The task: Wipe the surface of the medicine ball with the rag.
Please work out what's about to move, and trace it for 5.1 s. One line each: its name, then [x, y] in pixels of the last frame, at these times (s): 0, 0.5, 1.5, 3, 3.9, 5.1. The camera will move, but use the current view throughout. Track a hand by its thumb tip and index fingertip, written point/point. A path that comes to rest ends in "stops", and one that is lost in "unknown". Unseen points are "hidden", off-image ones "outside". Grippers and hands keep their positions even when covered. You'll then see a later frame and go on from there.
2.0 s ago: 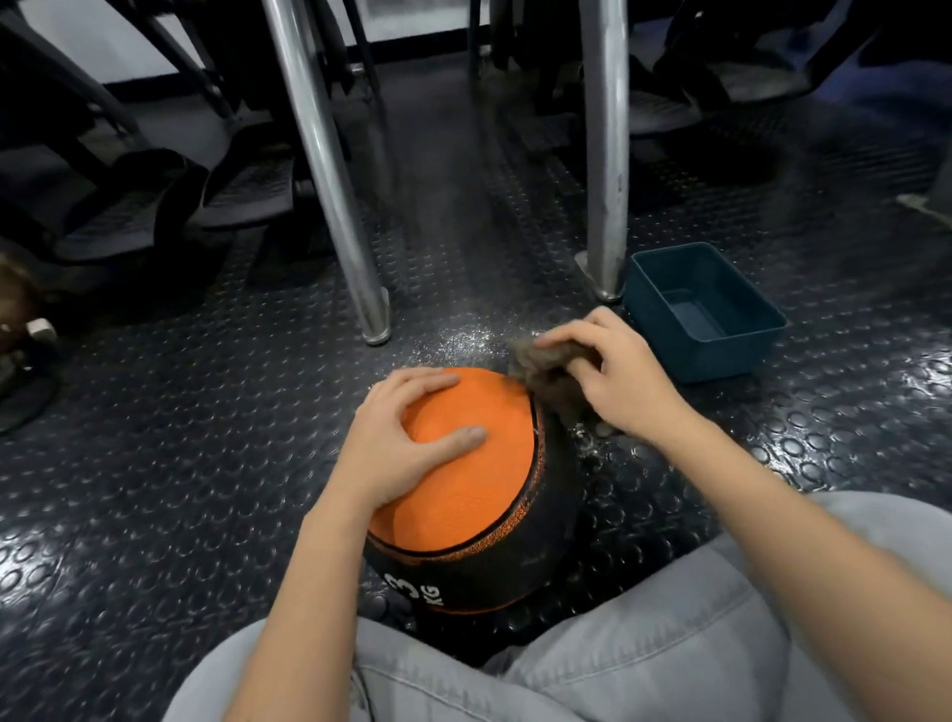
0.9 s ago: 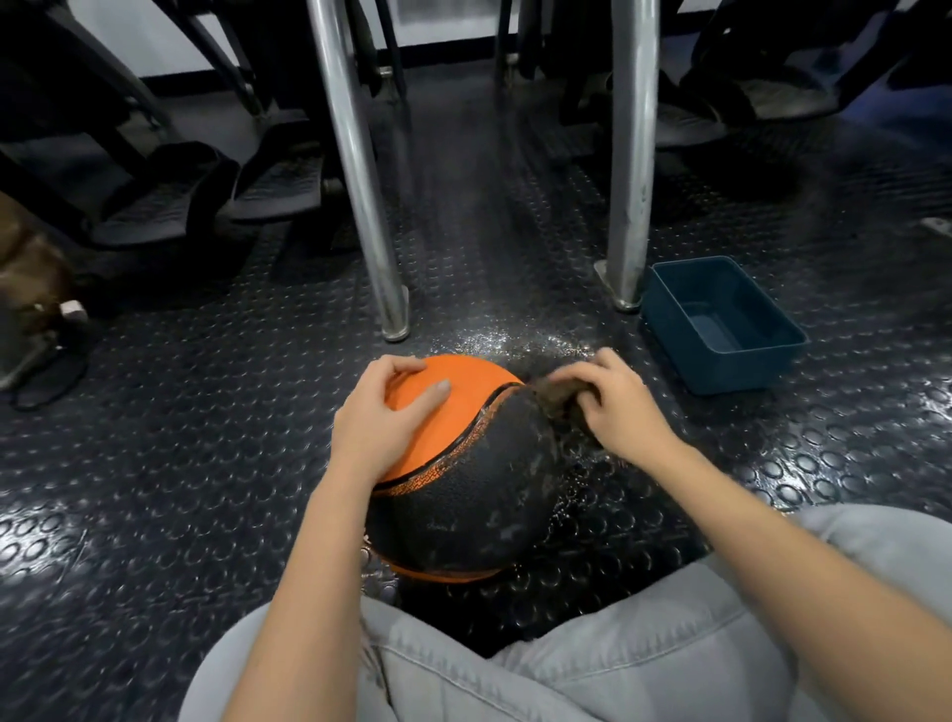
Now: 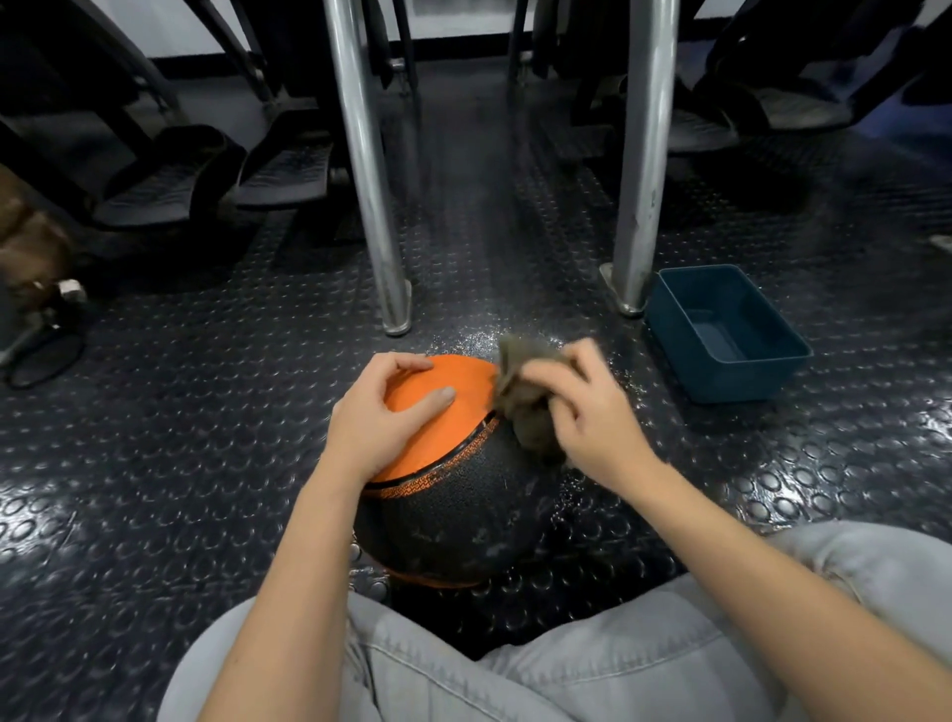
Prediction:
orange and black medicine ball: [457, 470] [456, 460] [444, 464] [432, 443] stops
dark olive rag: [530, 396] [567, 407] [525, 427] [518, 422] [521, 417] [508, 417]
left hand: [448, 385]/[433, 360] [447, 356]/[417, 345] [470, 388]/[476, 366] [445, 339]/[439, 331] [467, 338]/[457, 329] [450, 337]/[442, 330]
right hand: [553, 385]/[519, 365] [591, 393]/[561, 374] [549, 412]/[519, 390] [548, 429]/[514, 400] [540, 411]/[511, 382] [528, 407]/[517, 385]

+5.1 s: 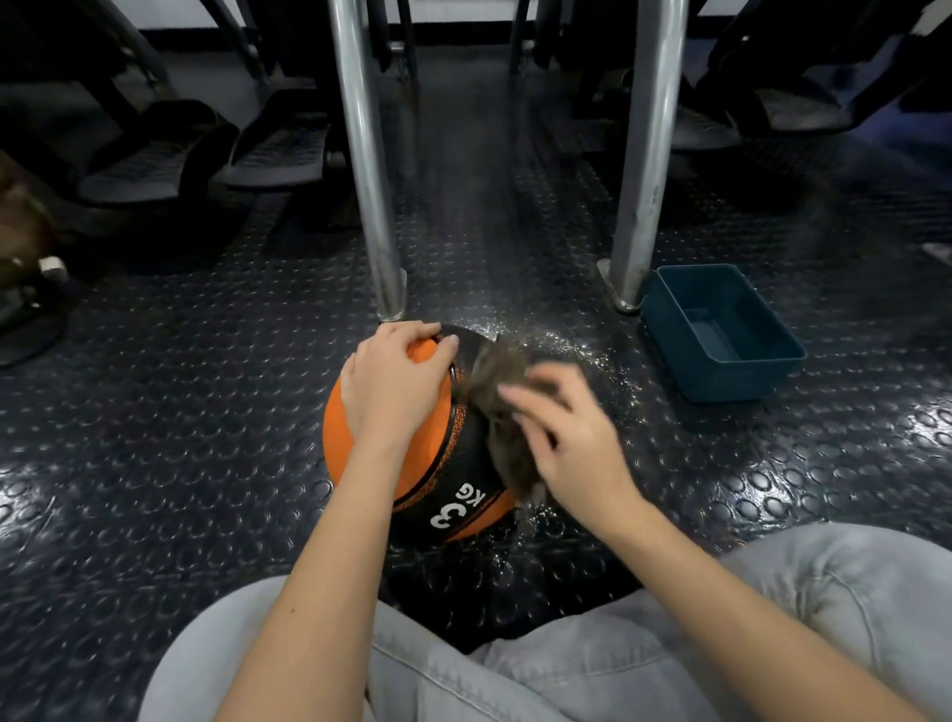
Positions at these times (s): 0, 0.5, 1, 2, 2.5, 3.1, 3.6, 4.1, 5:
orange and black medicine ball: [430, 433] [433, 436] [429, 442] [435, 461] [448, 464] [529, 427] [482, 440] [485, 440] [497, 442]
dark olive rag: [506, 411] [557, 421] [520, 398] [522, 406] [561, 444] [623, 380] [576, 315] [572, 333] [599, 367]
left hand: [449, 328]/[441, 321] [456, 328]/[446, 320] [445, 340]/[443, 326] [449, 388]/[418, 348] [357, 379]/[362, 432] [418, 394]/[452, 426] [479, 388]/[450, 350] [490, 384]/[464, 344] [512, 388]/[494, 341]
right hand: [527, 402]/[516, 379] [573, 406]/[561, 387] [546, 390]/[529, 368] [549, 396]/[528, 374] [566, 424]/[562, 414] [639, 349]/[622, 335] [600, 297]/[584, 267] [607, 329]/[578, 292] [625, 347]/[588, 327]

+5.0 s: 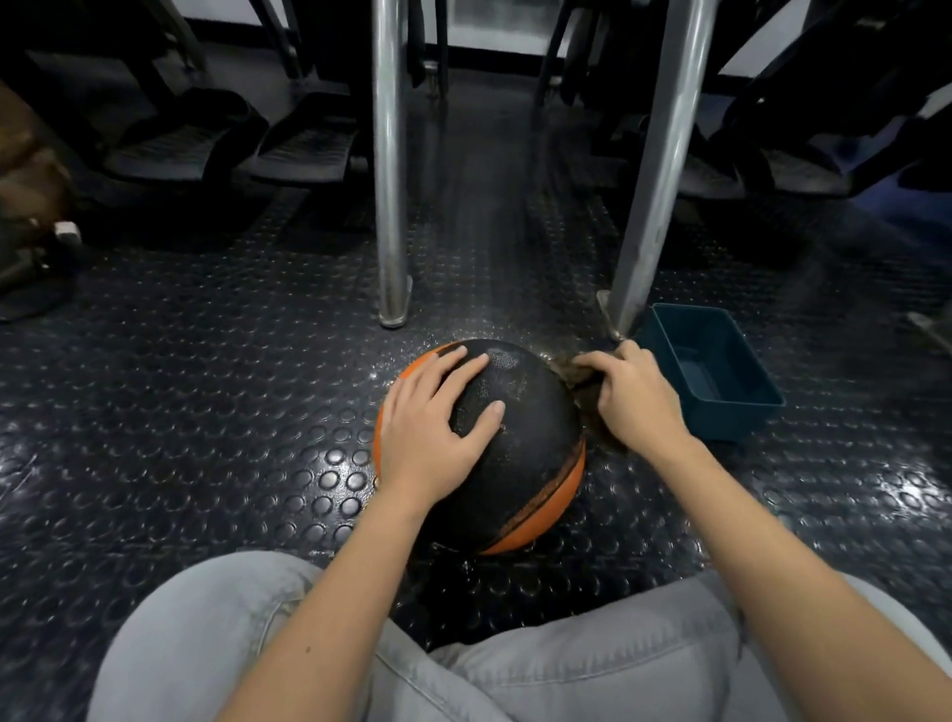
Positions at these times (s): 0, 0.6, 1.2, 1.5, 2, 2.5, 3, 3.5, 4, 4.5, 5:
orange and black medicine ball: [479, 447] [484, 454] [488, 455] [490, 455] stops
dark olive rag: [585, 389] [579, 399] [555, 392] [552, 391] [573, 355] [548, 406] [596, 398] [575, 376] [553, 403] [571, 393] [568, 396]
left hand: [499, 397]/[487, 351] [506, 412]/[499, 361] [520, 428]/[479, 329] [524, 431]/[481, 349] [524, 432]/[488, 366] [522, 429]/[486, 364] [527, 431]/[491, 366] [527, 429]/[491, 366] [524, 430]/[488, 364] [536, 440]/[499, 370] [534, 436]/[494, 365]
right hand: [611, 372]/[578, 349] [600, 388]/[562, 364] [590, 377]/[542, 367] [591, 380]/[538, 375] [623, 360]/[575, 342] [576, 378]/[526, 365] [609, 373]/[568, 366] [556, 343]/[552, 332] [524, 379]/[518, 371] [549, 362]/[542, 360] [535, 349]/[528, 348]

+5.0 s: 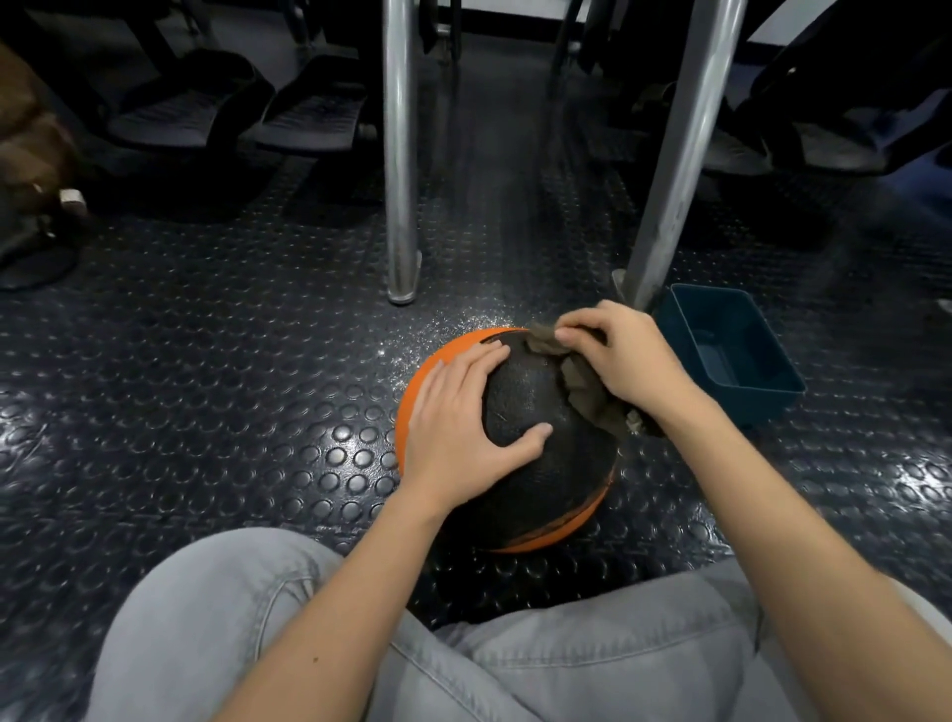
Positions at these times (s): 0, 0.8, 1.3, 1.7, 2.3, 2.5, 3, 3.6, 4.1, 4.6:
dark olive rag: [585, 378] [605, 384] [578, 452] [582, 411] [580, 441] [606, 393] [619, 369] [579, 404] [626, 398] [596, 308]
left hand: [549, 419]/[508, 344] [537, 412]/[497, 342] [527, 450]/[514, 339] [534, 451]/[513, 336] [543, 455]/[518, 341] [548, 452]/[524, 335] [550, 442]/[521, 334] [553, 438]/[522, 328] [545, 415]/[526, 340] [527, 376]/[509, 338]
right hand: [552, 329]/[544, 327] [584, 341]/[581, 328] [537, 426]/[530, 413] [543, 379]/[540, 368] [536, 411]/[532, 396] [580, 350]/[575, 344] [616, 317]/[614, 313] [558, 362]/[555, 358] [613, 347]/[610, 343] [614, 305]/[594, 286]

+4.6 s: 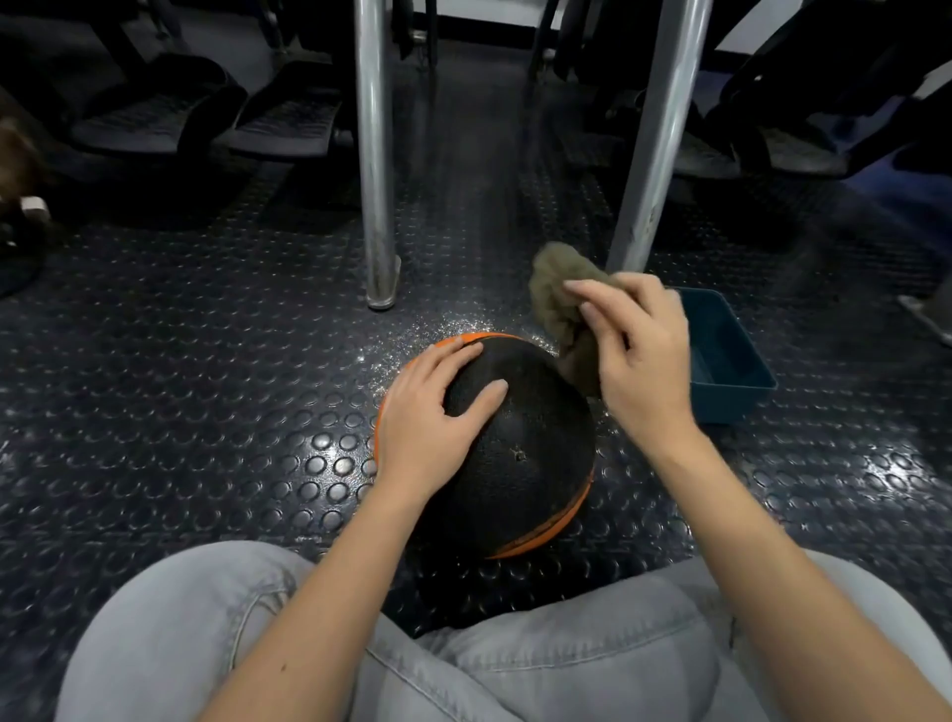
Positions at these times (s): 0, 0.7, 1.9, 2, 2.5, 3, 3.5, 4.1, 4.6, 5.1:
orange and black medicine ball: [485, 445] [484, 444] [487, 444] [484, 446] [485, 444] [486, 443] [484, 444] [491, 441] [507, 444] [509, 448]
dark olive rag: [570, 310] [604, 286] [573, 374] [582, 370] [556, 388] [600, 380] [564, 404] [605, 400] [601, 382] [563, 405]
left hand: [503, 379]/[485, 341] [501, 376]/[484, 337] [507, 377]/[488, 337] [504, 379]/[486, 338] [511, 382]/[489, 337] [510, 384]/[489, 335] [512, 387]/[489, 340] [512, 429]/[492, 337] [547, 461]/[496, 315] [550, 470]/[491, 322]
right hand: [587, 305]/[568, 288] [619, 288]/[621, 249] [563, 337]/[553, 329] [580, 322]/[566, 311] [537, 347]/[524, 332] [584, 343]/[576, 335] [535, 355]/[520, 345] [585, 358]/[574, 355] [582, 339]/[569, 339] [520, 370]/[506, 372]

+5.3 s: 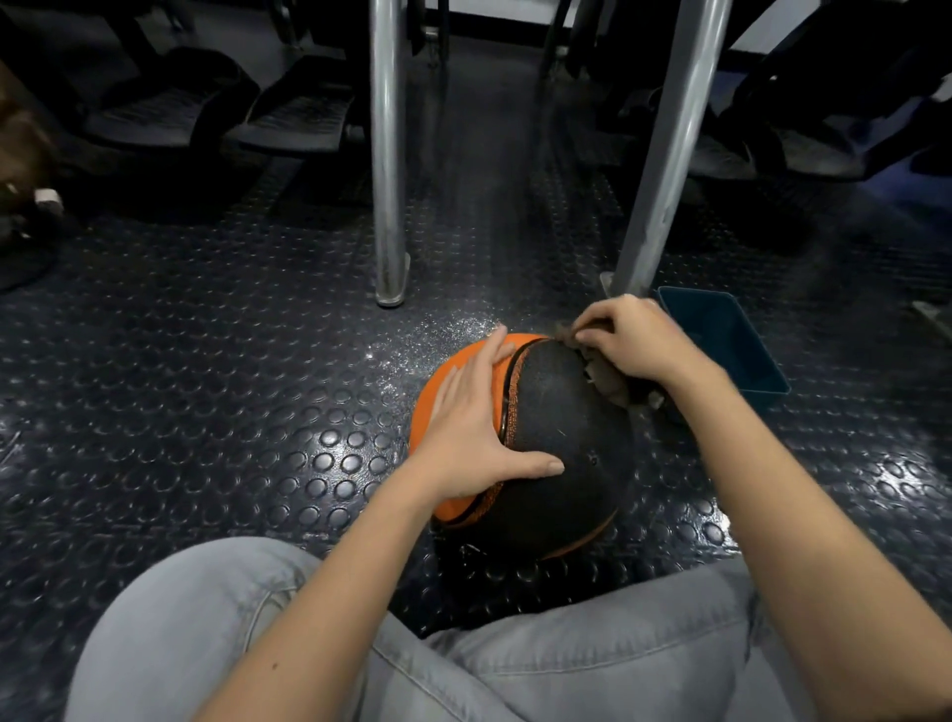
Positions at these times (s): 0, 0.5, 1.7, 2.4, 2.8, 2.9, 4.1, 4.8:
orange and black medicine ball: [522, 447] [520, 449] [526, 445] [526, 450] [527, 446] [522, 446] [496, 417] [502, 423]
dark olive rag: [607, 369] [598, 441] [623, 385] [594, 390] [620, 389] [601, 389] [505, 367] [620, 345]
left hand: [565, 467]/[507, 321] [565, 479]/[502, 321] [557, 479]/[511, 332] [566, 497]/[513, 345] [548, 482]/[516, 336] [539, 474]/[506, 335] [533, 451]/[451, 327] [474, 359]/[468, 339]
right hand: [574, 330]/[564, 330] [543, 422]/[524, 419] [589, 349]/[584, 341] [554, 348]/[547, 346] [603, 345]/[593, 343] [579, 346]/[571, 344] [543, 378]/[503, 354] [640, 335]/[622, 303]

